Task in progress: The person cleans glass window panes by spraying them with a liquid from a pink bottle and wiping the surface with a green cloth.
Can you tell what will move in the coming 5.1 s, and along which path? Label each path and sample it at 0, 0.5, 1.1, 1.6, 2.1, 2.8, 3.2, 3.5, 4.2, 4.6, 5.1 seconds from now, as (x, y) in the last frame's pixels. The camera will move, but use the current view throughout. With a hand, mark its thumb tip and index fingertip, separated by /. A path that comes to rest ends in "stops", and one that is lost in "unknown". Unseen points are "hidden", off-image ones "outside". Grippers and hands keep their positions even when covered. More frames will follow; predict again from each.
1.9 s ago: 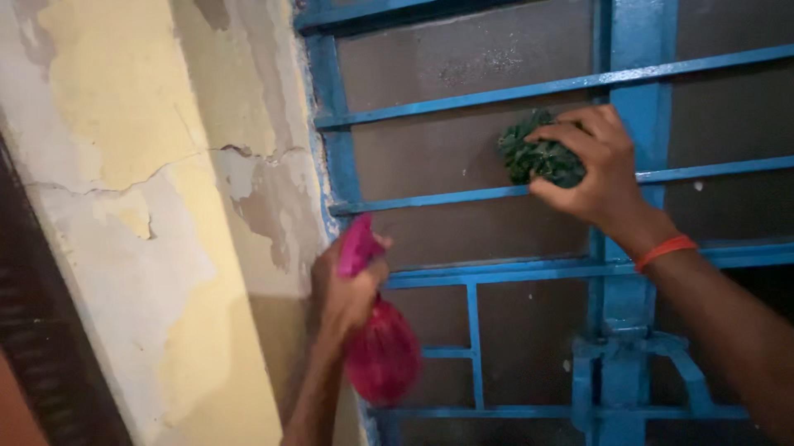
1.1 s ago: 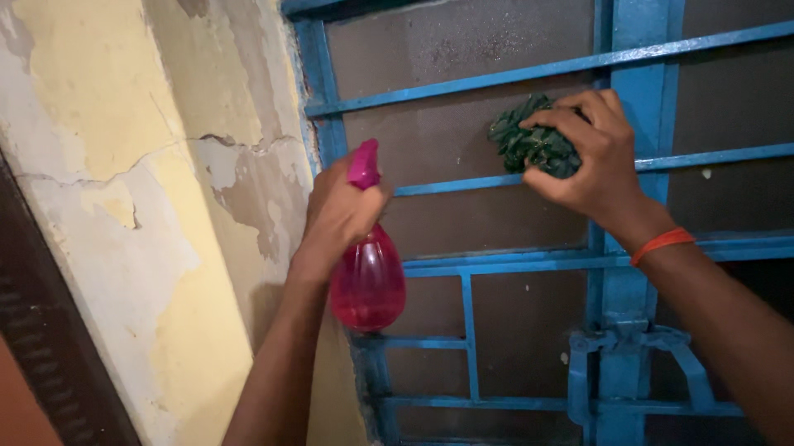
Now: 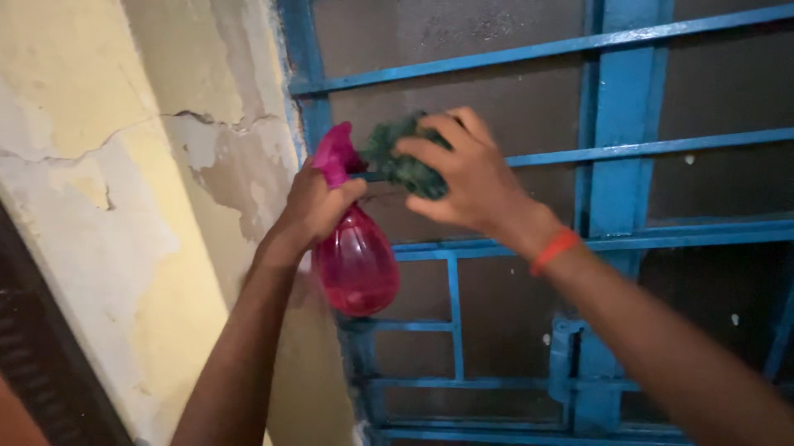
green cloth: (404, 156) (532, 164) (410, 148) outside (344, 38) outside (496, 4) (403, 27) (460, 31) outside outside
left hand: (362, 182)/(359, 160) (362, 183)/(357, 161) (360, 182)/(354, 140) (361, 183)/(356, 154) (361, 183)/(354, 157) (365, 181)/(359, 155) (370, 181)/(362, 158) (372, 181)/(359, 155) (376, 181)/(363, 154) (373, 179)/(359, 152) (373, 182)/(363, 157)
right hand: (413, 199)/(404, 152) (519, 206)/(523, 163) (412, 186)/(406, 135) outside (329, 79)/(323, 34) (528, 17)/outside (484, 38)/outside (396, 63)/outside (443, 57)/(454, 19) (533, 9)/outside (486, 13)/outside

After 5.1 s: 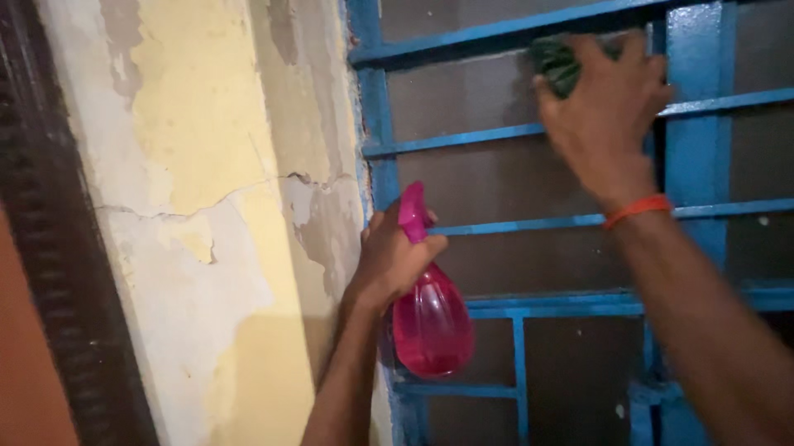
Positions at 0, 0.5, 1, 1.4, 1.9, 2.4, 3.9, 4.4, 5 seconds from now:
green cloth: (566, 64) (405, 102) (616, 56) (626, 102) (599, 160) (526, 199) (580, 179) (593, 194) (492, 205)
right hand: (546, 91)/(570, 49) (414, 126)/(399, 98) (601, 82)/(623, 51) (609, 129)/(621, 101) (578, 186)/(592, 156) (525, 237)/(517, 195) (559, 190)/(573, 173) (582, 228)/(586, 195) (484, 234)/(488, 204)

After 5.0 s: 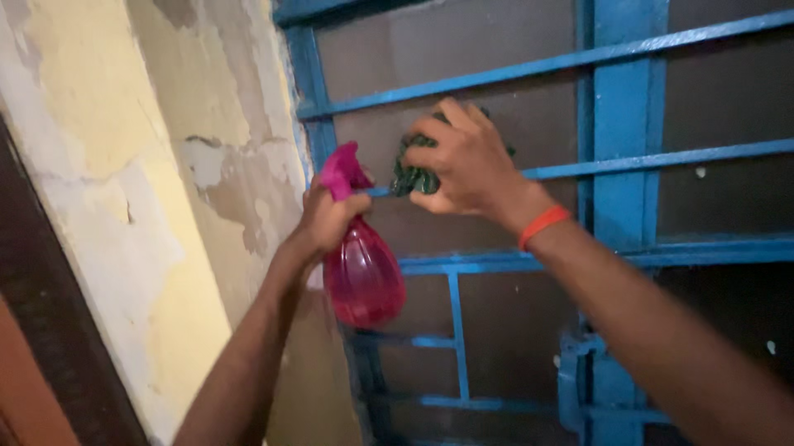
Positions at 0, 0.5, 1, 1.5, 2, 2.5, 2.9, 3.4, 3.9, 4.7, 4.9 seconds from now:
green cloth: (424, 162) (550, 104) (464, 130) (524, 153) (427, 153) (542, 124) (486, 123) (505, 151) (449, 139) (464, 162) (540, 115)
right hand: (419, 192)/(418, 162) (538, 132)/(547, 106) (447, 153)/(454, 131) (513, 188)/(523, 144) (419, 177)/(415, 145) (521, 171)/(535, 112) (471, 150)/(480, 114) (508, 187)/(501, 145) (444, 165)/(441, 141) (469, 196)/(457, 164) (528, 149)/(526, 103)

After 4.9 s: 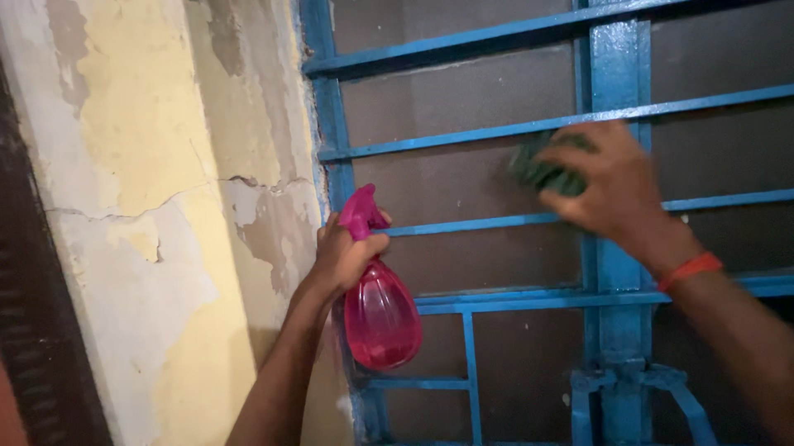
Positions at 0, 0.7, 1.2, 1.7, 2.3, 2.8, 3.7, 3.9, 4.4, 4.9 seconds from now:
pink spray bottle: (378, 297) (380, 295) (378, 304) (381, 299) (379, 300) (376, 295) (408, 332) (354, 320) (358, 296) (358, 297)
green cloth: (551, 166) (561, 171) (547, 189) (553, 198) (452, 214) (579, 193) (585, 192) (546, 186) (540, 180) (529, 175)
left hand: (381, 241)/(381, 223) (384, 240)/(383, 219) (383, 246)/(381, 221) (385, 240)/(383, 220) (382, 243)/(382, 221) (378, 243)/(385, 216) (430, 271)/(419, 241) (386, 257)/(359, 235) (365, 226)/(363, 218) (371, 235)/(371, 221)
right hand: (539, 195)/(538, 155) (548, 195)/(556, 163) (530, 214)/(534, 184) (578, 237)/(545, 189) (453, 242)/(448, 207) (561, 218)/(573, 182) (572, 223)/(584, 178) (543, 206)/(548, 170) (529, 199)/(546, 168) (504, 193)/(531, 164)

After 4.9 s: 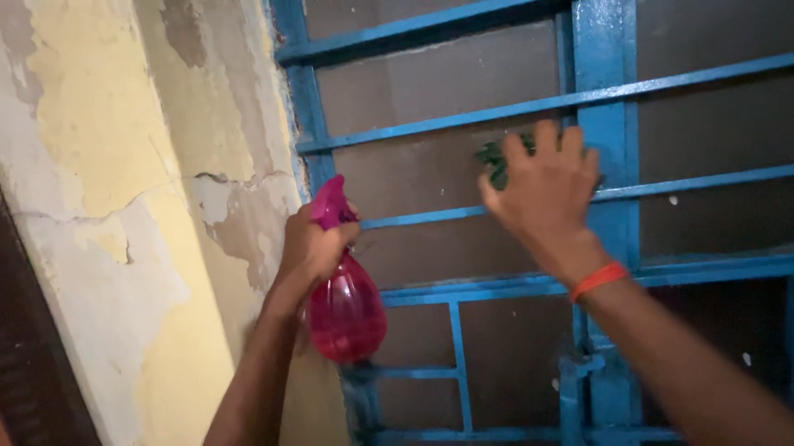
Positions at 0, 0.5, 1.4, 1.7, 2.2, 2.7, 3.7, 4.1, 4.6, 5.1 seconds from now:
green cloth: (511, 160) (417, 199) (404, 162) (537, 142) (505, 164) (420, 180) (485, 178) (411, 171) (515, 147) (532, 166)
right hand: (487, 179)/(513, 149) (424, 224)/(421, 197) (413, 196)/(397, 175) (528, 157)/(533, 133) (455, 171)/(470, 140) (415, 210)/(404, 184) (452, 203)/(444, 185) (371, 199)/(356, 188) (495, 173)/(471, 148) (475, 163)/(481, 147)

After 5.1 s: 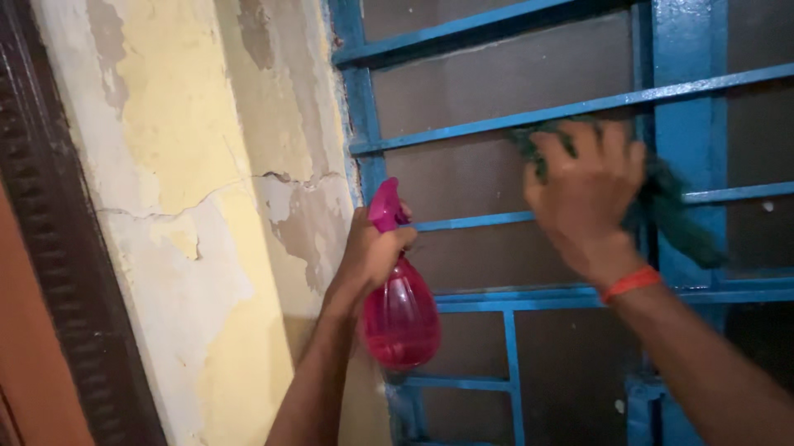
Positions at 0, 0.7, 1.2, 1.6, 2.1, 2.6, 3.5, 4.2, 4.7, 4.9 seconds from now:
pink spray bottle: (398, 295) (399, 297) (398, 294) (399, 293) (398, 293) (396, 297) (396, 297) (485, 406) (467, 415) (453, 423)
green cloth: (602, 167) (452, 180) (551, 184) (579, 180) (521, 193) (556, 155) (597, 166) (603, 165) (610, 206) (607, 279)
left hand: (409, 234)/(407, 218) (408, 232)/(409, 209) (405, 232)/(405, 217) (406, 234)/(405, 217) (405, 234)/(405, 217) (403, 236)/(403, 214) (399, 238)/(408, 211) (489, 321)/(500, 300) (479, 361)/(467, 323) (474, 361)/(461, 326)
right hand: (536, 164)/(544, 147) (417, 207)/(404, 179) (542, 210)/(553, 175) (570, 199)/(581, 174) (474, 214)/(477, 189) (554, 179)/(551, 153) (579, 192)/(590, 156) (582, 191)/(595, 154) (580, 235)/(580, 217) (567, 318)/(555, 289)

